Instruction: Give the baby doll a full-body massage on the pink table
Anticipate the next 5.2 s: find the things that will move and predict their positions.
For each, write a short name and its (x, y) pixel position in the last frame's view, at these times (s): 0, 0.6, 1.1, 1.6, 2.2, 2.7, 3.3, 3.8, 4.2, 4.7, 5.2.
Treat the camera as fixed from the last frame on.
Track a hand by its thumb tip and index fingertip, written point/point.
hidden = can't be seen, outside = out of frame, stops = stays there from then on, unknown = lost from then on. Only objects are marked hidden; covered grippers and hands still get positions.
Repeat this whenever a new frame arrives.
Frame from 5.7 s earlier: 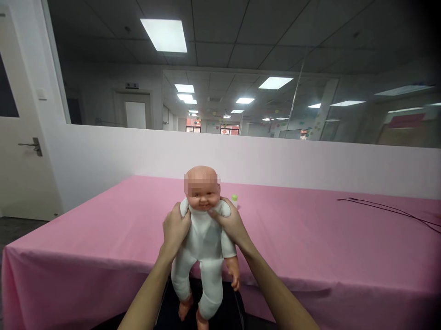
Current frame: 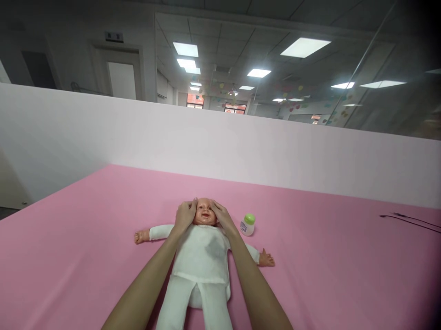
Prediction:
right hand: (210, 202)/(206, 201) (208, 202)/(204, 202) (211, 200)/(207, 201) (210, 223)/(208, 200) (212, 223)/(211, 200) (213, 213)/(211, 200) (225, 240)/(223, 242) (258, 269)/(262, 258) (255, 241)/(252, 234) (221, 274)/(211, 267) (264, 239)/(260, 234)

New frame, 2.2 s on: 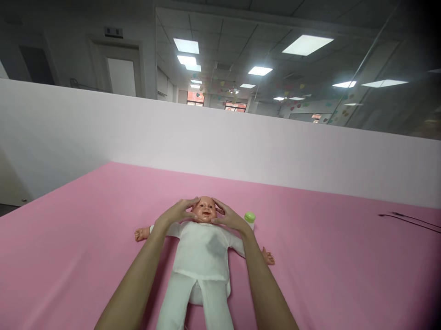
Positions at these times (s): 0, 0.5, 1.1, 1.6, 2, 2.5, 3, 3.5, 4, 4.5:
baby doll in white outfit: (203, 262) (203, 262) (203, 262) (199, 264) (199, 268) stops
left hand: (198, 217)/(203, 199) (199, 218)/(203, 202) (179, 235)/(178, 222) (151, 233)/(149, 221) (168, 225)/(166, 222) (185, 255)/(195, 251) (154, 221)/(156, 222) (183, 251)/(190, 246) (161, 226)/(162, 222) (172, 234)/(175, 228)
right hand: (212, 221)/(211, 198) (213, 211)/(211, 198) (225, 237)/(222, 239) (257, 266)/(261, 255) (254, 238)/(251, 232) (221, 270)/(211, 264) (263, 237)/(260, 232) (225, 263)/(216, 256) (254, 242)/(252, 235) (240, 248)/(237, 239)

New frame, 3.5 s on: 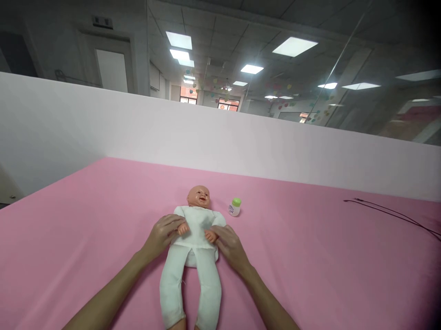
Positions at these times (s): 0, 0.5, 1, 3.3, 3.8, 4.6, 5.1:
left hand: (182, 226)/(188, 222) (163, 208)/(163, 206) (172, 214)/(174, 211) (183, 231)/(190, 226) (156, 207)/(150, 199) (189, 202)/(191, 197) (225, 196)/(234, 200)
right hand: (216, 234)/(209, 229) (239, 218)/(238, 214) (228, 223)/(226, 217) (216, 238)/(209, 233) (247, 217)/(247, 220) (250, 215)/(249, 211) (243, 211)/(236, 200)

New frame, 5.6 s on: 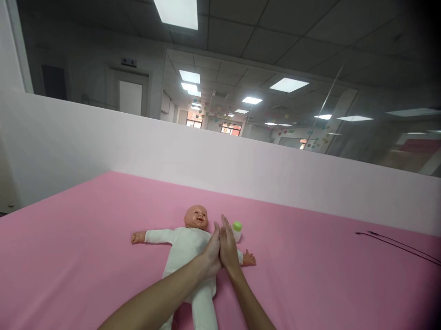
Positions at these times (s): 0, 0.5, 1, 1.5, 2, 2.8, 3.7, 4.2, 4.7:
baby doll in white outfit: (190, 261) (190, 261) (190, 261) (190, 261) (190, 261) (190, 268) (191, 267) (187, 272) (187, 273)
left hand: (217, 221)/(233, 228) (199, 223)/(217, 224) (187, 242)/(185, 230) (178, 242)/(176, 228) (159, 240)/(157, 230) (160, 249)/(162, 251) (182, 211)/(177, 220) (153, 271)/(154, 272) (178, 212)/(172, 223)
right hand: (219, 230)/(220, 219) (194, 240)/(202, 219) (207, 256)/(211, 242) (212, 252)/(217, 238) (236, 254)/(236, 250) (228, 272)/(223, 271) (212, 224)/(212, 233) (218, 294)/(215, 286) (208, 225)/(209, 232)

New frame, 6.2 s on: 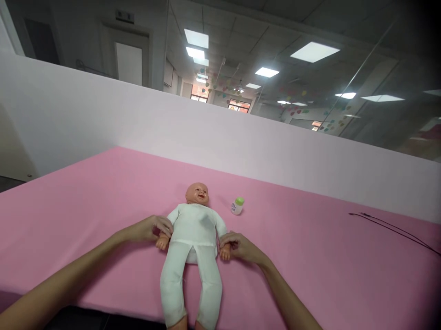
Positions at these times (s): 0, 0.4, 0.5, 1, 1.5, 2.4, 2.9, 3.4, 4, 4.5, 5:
left hand: (163, 240)/(171, 237) (182, 188)/(179, 194) (182, 190)/(178, 196) (165, 234)/(171, 230) (183, 190)/(177, 199) (164, 223)/(168, 214) (153, 205)/(153, 205) (173, 207)/(177, 213) (228, 187)/(236, 197) (228, 192)/(241, 199) (210, 203)/(221, 201)
right hand: (227, 253)/(221, 247) (215, 201)/(214, 207) (213, 202)/(213, 208) (224, 248)/(216, 241) (214, 200)/(213, 206) (227, 229)/(226, 222) (242, 219)/(244, 217) (219, 218)/(215, 215) (239, 202)/(237, 193) (222, 204)/(227, 189) (195, 215)/(202, 193)

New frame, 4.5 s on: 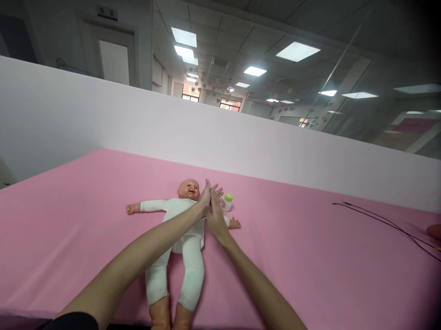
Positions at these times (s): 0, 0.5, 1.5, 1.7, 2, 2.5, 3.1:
left hand: (215, 188)/(229, 194) (196, 200)/(208, 197) (189, 221)/(185, 206) (187, 210)/(181, 198) (176, 218)/(171, 207) (193, 216)/(189, 202) (185, 228)/(183, 214)
right hand: (208, 200)/(214, 185) (180, 213)/(187, 190) (183, 224)/(182, 209) (185, 213)/(191, 201) (191, 221)/(200, 209) (184, 217)/(189, 202) (183, 225)/(189, 211)

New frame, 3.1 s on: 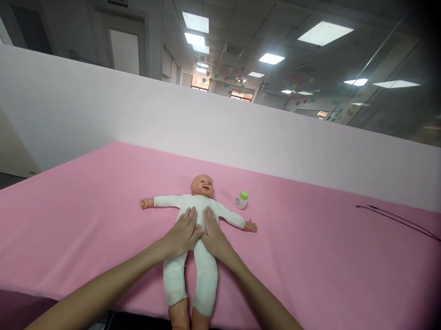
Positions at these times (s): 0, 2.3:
left hand: (201, 227)/(198, 212) (168, 286)/(177, 280)
right hand: (199, 224)/(204, 209) (245, 202)/(242, 207)

